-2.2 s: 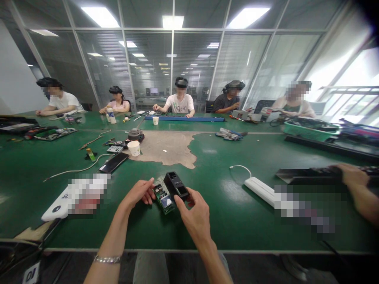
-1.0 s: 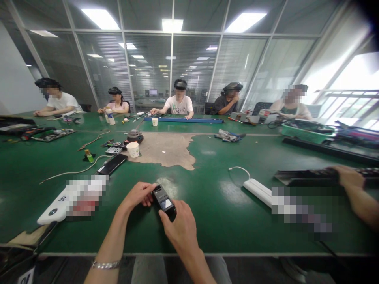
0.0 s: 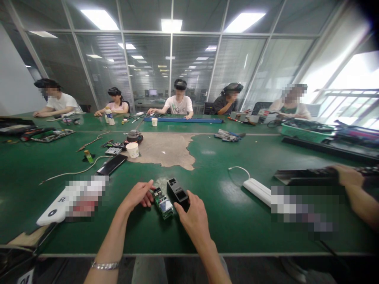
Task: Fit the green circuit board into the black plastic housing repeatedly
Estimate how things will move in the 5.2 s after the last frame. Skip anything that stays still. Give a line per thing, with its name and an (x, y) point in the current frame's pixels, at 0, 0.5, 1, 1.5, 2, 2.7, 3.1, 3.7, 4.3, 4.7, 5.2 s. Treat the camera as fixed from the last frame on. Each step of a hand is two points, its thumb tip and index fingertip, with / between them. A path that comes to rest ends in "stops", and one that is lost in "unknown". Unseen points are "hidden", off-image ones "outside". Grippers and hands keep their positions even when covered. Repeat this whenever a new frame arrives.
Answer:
black plastic housing: (178, 194) (179, 191) (163, 195) (164, 203) (168, 188) (180, 195) (182, 191) (164, 195) (164, 204) (164, 201) (185, 191)
right hand: (180, 202)/(187, 191) (181, 199)/(187, 193) (166, 207)/(171, 199) (164, 214)/(171, 201) (171, 203)/(175, 191) (180, 203)/(192, 192) (184, 201)/(191, 194) (166, 210)/(172, 199) (163, 214)/(172, 202) (165, 211)/(170, 201) (187, 199)/(193, 192)

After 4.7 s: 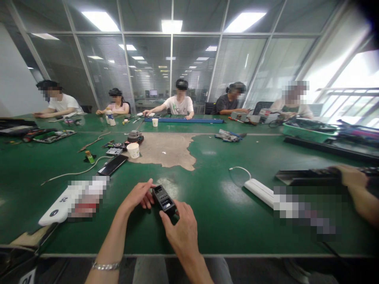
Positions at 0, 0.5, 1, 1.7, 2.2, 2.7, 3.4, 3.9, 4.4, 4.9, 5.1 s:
black plastic housing: (165, 201) (185, 192) (184, 196) (168, 196) (165, 202) (165, 204) (174, 190) (184, 196) (184, 194) (166, 198) (165, 205)
left hand: (153, 179)/(157, 187) (156, 183)/(158, 191) (156, 184)/(158, 192) (155, 182)/(159, 193) (155, 183)/(159, 194) (159, 187)/(161, 192) (157, 184)/(161, 190) (158, 186)/(161, 190) (159, 187)/(160, 190) (155, 183)/(159, 191) (154, 180)/(158, 186)
right hand: (166, 212)/(171, 202) (187, 200)/(193, 193) (184, 203)/(191, 195) (170, 208)/(177, 198) (168, 214)/(173, 201) (164, 214)/(171, 202) (175, 203)/(181, 192) (182, 204)/(192, 194) (184, 204)/(192, 196) (166, 212)/(173, 200) (165, 215)/(171, 204)

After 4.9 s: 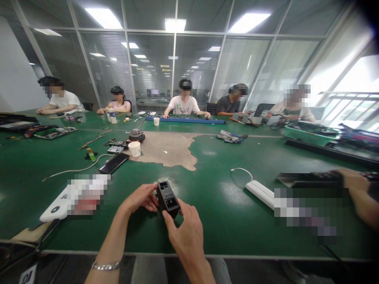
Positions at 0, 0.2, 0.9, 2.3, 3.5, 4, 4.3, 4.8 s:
black plastic housing: (168, 197) (167, 204) (167, 206) (183, 195) (167, 209) (168, 209) (168, 209) (180, 195)
left hand: (158, 182)/(161, 191) (156, 179)/(160, 186) (161, 186)/(160, 196) (159, 183)/(161, 190) (163, 188)/(158, 199) (162, 187)/(160, 196) (160, 186)/(160, 193) (159, 183)/(161, 191)
right hand: (169, 212)/(176, 200) (168, 215)/(174, 204) (168, 218)/(172, 208) (187, 206)/(191, 196) (166, 221)/(175, 204) (167, 221)/(174, 206) (167, 221)/(173, 207) (181, 210)/(187, 197)

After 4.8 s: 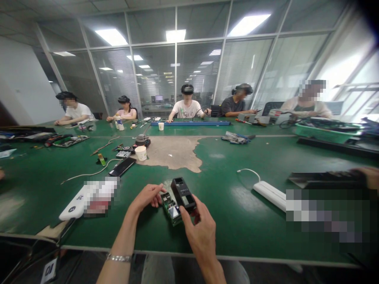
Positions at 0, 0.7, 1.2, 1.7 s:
black plastic housing: (184, 195) (193, 202) (174, 202) (171, 208)
right hand: (185, 208)/(191, 196) (194, 208)/(199, 200) (176, 213)/(181, 201) (173, 218)/(177, 205)

